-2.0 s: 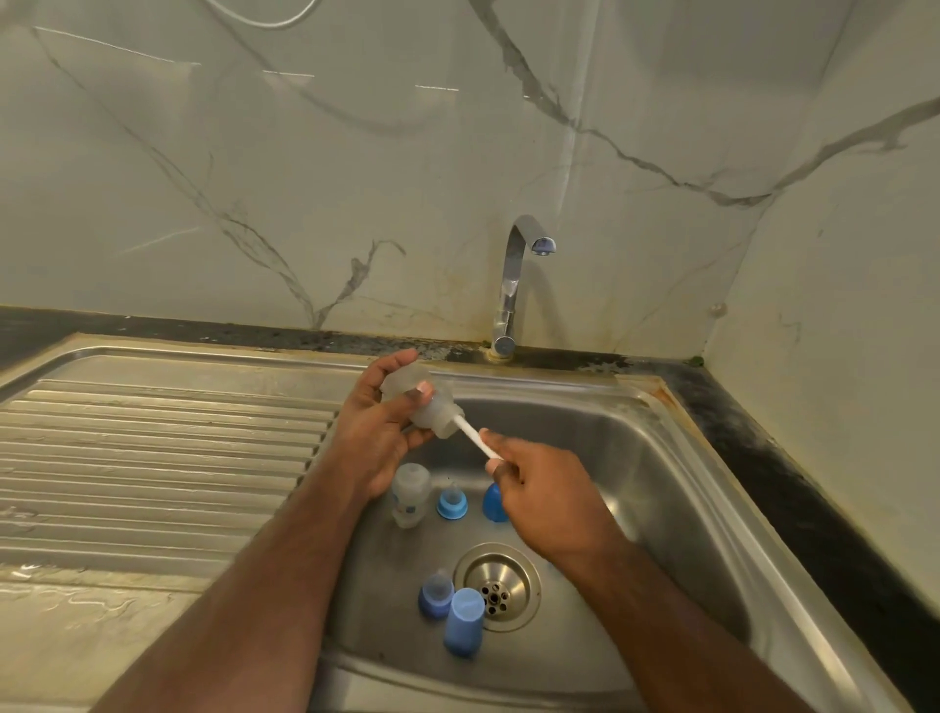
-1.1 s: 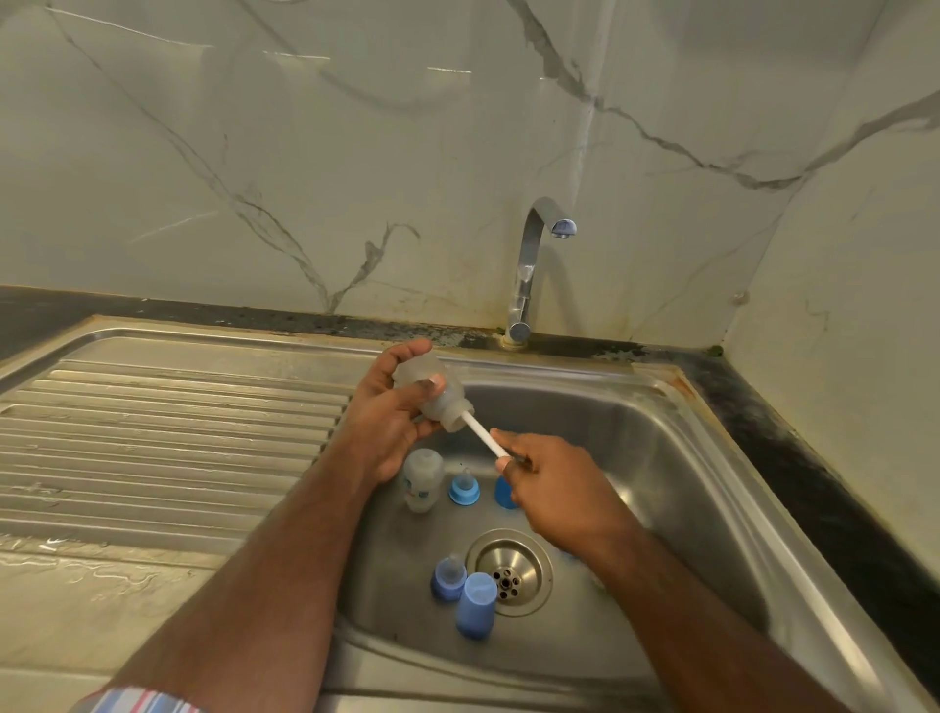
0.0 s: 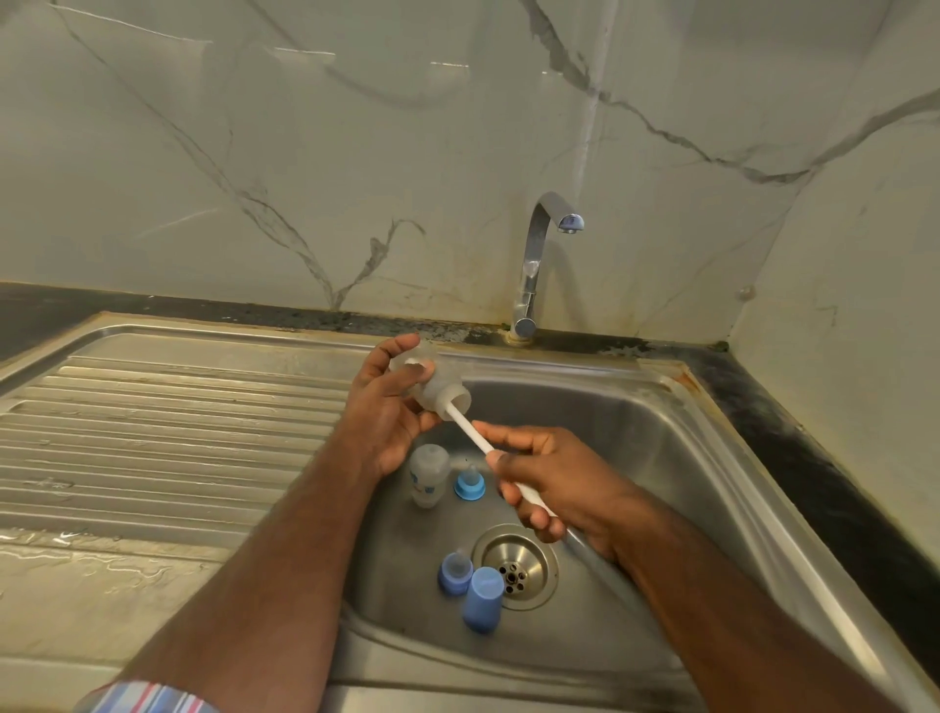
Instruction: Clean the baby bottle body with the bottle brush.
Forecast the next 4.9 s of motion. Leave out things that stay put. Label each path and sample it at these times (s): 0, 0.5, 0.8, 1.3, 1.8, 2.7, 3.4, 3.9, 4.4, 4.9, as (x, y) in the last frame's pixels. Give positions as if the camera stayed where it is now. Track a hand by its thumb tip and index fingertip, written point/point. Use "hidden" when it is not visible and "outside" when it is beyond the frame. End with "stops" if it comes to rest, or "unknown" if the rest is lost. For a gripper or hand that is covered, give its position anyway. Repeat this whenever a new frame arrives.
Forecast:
white and grey bottle brush: (529, 492) (529, 499) (524, 500) (539, 486) (546, 490) (536, 500) (526, 496) (541, 504) stops
left hand: (436, 368)/(423, 342) (435, 369)/(420, 342) (438, 370)/(423, 343) (436, 377)/(425, 350) (443, 382)/(435, 354) (449, 380)/(437, 353) (448, 385)/(440, 357) (422, 371)/(406, 349) (438, 374)/(424, 350) (429, 367)/(413, 345)
right hand: (491, 454)/(468, 419) (491, 457)/(471, 421) (481, 447)/(462, 417) (512, 457)/(490, 418) (513, 456)/(492, 425) (506, 454)/(486, 419) (499, 472)/(479, 428) (502, 469)/(479, 434) stops

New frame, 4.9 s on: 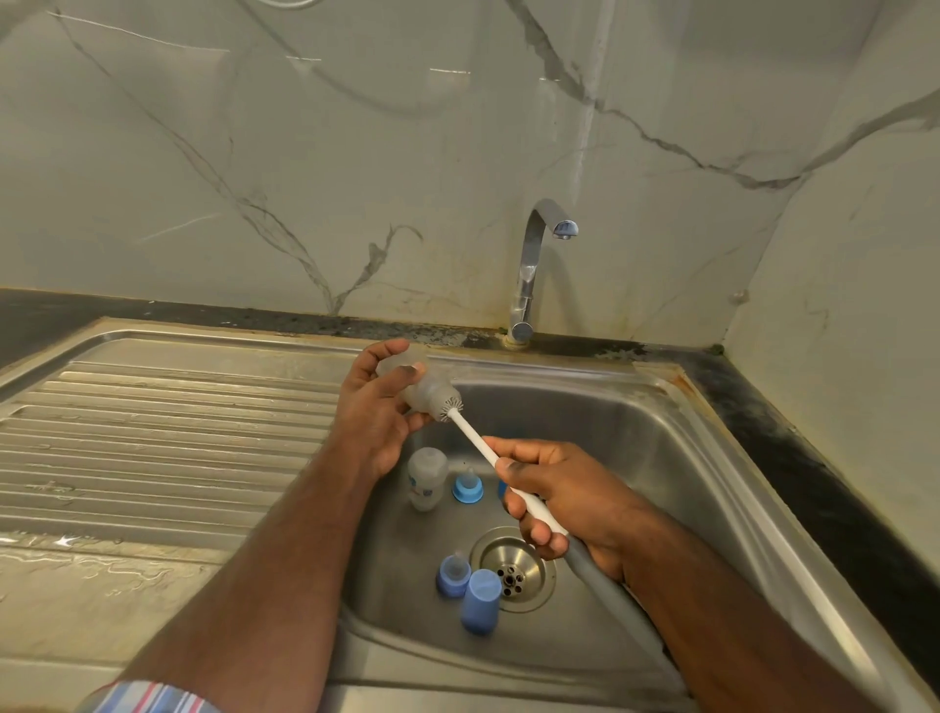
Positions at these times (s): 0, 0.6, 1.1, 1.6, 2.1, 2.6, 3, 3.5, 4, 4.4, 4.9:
translucent baby bottle body: (419, 384) (425, 382) (414, 383) (426, 391) (419, 383) (414, 375) (451, 377) (436, 377) (430, 371) (436, 383) (432, 385)
white and grey bottle brush: (538, 509) (533, 504) (527, 517) (519, 508) (517, 509) (527, 506) (528, 503) (517, 498) (518, 498) (525, 505) (523, 505)
left hand: (426, 371)/(410, 349) (432, 372)/(419, 350) (419, 368)/(403, 347) (433, 378)/(423, 356) (427, 375)/(416, 352) (419, 367)/(405, 340) (431, 369)/(410, 370) (441, 367)/(439, 380) (439, 373)/(422, 338) (429, 391)/(429, 340) (438, 378)/(427, 350)
right hand: (501, 464)/(478, 437) (497, 457)/(475, 434) (496, 465)/(475, 437) (483, 464)/(464, 428) (485, 464)/(463, 430) (491, 460)/(472, 429) (500, 452)/(491, 413) (483, 448)/(463, 421) (485, 452)/(469, 417) (493, 454)/(479, 420) (485, 464)/(463, 430)

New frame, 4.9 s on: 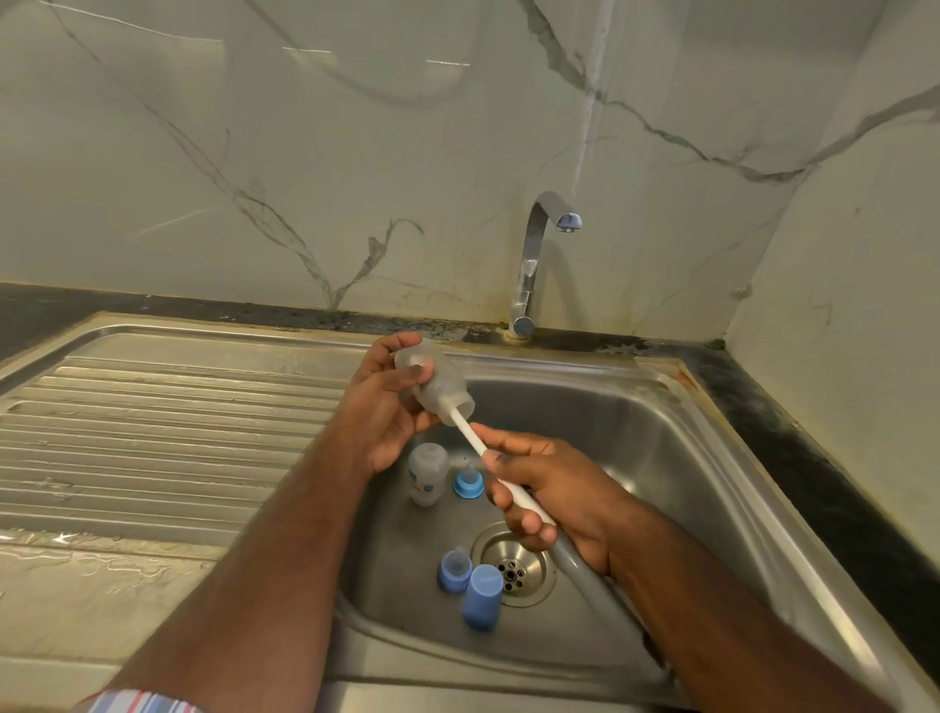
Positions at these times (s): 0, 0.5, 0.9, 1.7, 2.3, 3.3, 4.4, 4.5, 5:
translucent baby bottle body: (433, 381) (436, 379) (434, 375) (423, 371) (428, 376) (407, 370) (420, 373) (422, 374) (428, 379)
white and grey bottle brush: (526, 501) (527, 504) (524, 489) (523, 466) (527, 485) (533, 497) (529, 465) (527, 464) (529, 482)
left hand: (440, 374)/(429, 345) (438, 373)/(427, 343) (438, 369)/(421, 330) (427, 364)/(410, 331) (431, 371)/(415, 334) (409, 362)/(390, 329) (422, 365)/(406, 334) (426, 366)/(410, 333) (430, 370)/(417, 334)
right hand: (488, 460)/(465, 426) (485, 466)/(465, 429) (486, 456)/(469, 422) (512, 457)/(482, 391) (485, 458)/(465, 415) (490, 461)/(471, 423) (506, 446)/(488, 393) (520, 453)/(489, 387) (501, 452)/(481, 402)

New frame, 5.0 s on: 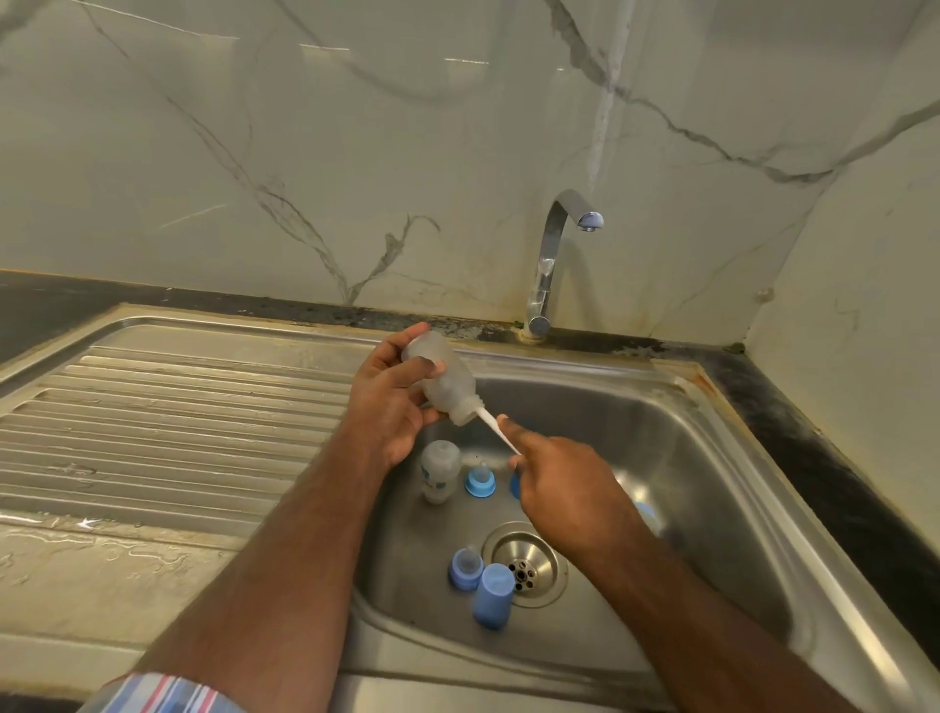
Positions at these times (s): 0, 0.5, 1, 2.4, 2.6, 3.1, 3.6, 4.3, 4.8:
right hand: (516, 451)/(497, 401) (513, 457)/(492, 412) (511, 454)/(493, 413) (513, 470)/(500, 433) (520, 465)/(505, 422) (512, 469)/(491, 424) (512, 469)/(493, 425) (511, 452)/(496, 425) (516, 450)/(497, 419)

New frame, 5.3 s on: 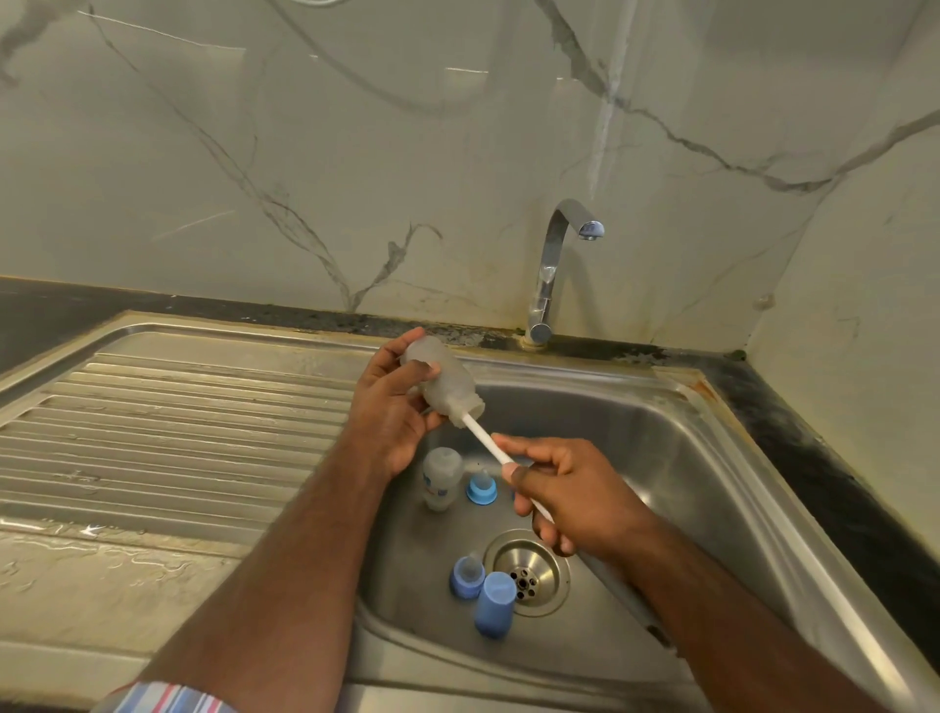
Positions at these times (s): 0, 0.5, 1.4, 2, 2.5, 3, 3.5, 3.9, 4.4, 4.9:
translucent baby bottle body: (444, 379) (440, 380) (450, 387) (448, 386) (446, 389) (443, 389) (444, 389) (443, 389) (465, 395) (464, 390)
white and grey bottle brush: (536, 500) (538, 493) (549, 488) (553, 482) (546, 496) (543, 497) (543, 503) (542, 503) (553, 518) (562, 497)
left hand: (440, 370)/(429, 337) (438, 369)/(426, 337) (447, 374)/(435, 343) (450, 374)/(438, 343) (447, 377)/(436, 347) (442, 378)/(431, 347) (444, 378)/(433, 346) (443, 378)/(433, 346) (465, 385)/(457, 350) (461, 378)/(455, 349)
right hand: (508, 462)/(490, 425) (513, 461)/(496, 428) (512, 461)/(489, 414) (518, 452)/(499, 404) (508, 469)/(492, 432) (512, 471)/(493, 433) (510, 476)/(495, 437) (506, 476)/(488, 435) (510, 476)/(497, 435) (523, 462)/(513, 416)

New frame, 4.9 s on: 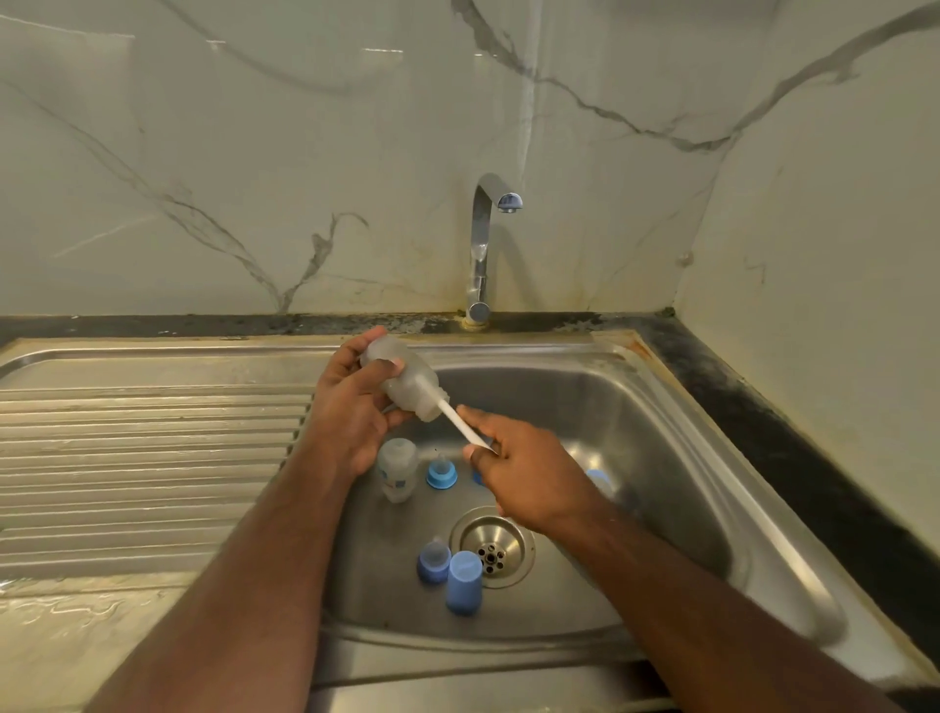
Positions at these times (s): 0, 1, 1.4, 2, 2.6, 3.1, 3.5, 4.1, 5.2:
translucent baby bottle body: (405, 378) (394, 375) (387, 374) (385, 377) (404, 381) (400, 389) stops
white and grey bottle brush: (511, 469) (511, 462) (508, 473) (514, 465) (520, 450) (527, 451) (530, 450) (521, 454) (518, 453)
left hand: (400, 366)/(391, 337) (394, 365)/(378, 335) (386, 363)/(370, 334) (390, 365)/(371, 332) (410, 379)/(398, 336) (417, 402)/(387, 331) (423, 408)/(402, 348) (422, 404)/(401, 357) (420, 395)/(400, 353)
right hand: (470, 440)/(456, 397) (470, 437)/(452, 393) (465, 452)/(444, 411) (479, 430)/(461, 393) (481, 415)/(472, 377) (484, 416)/(475, 377) (488, 416)/(479, 376) (474, 424)/(463, 381) (472, 421)/(459, 377)

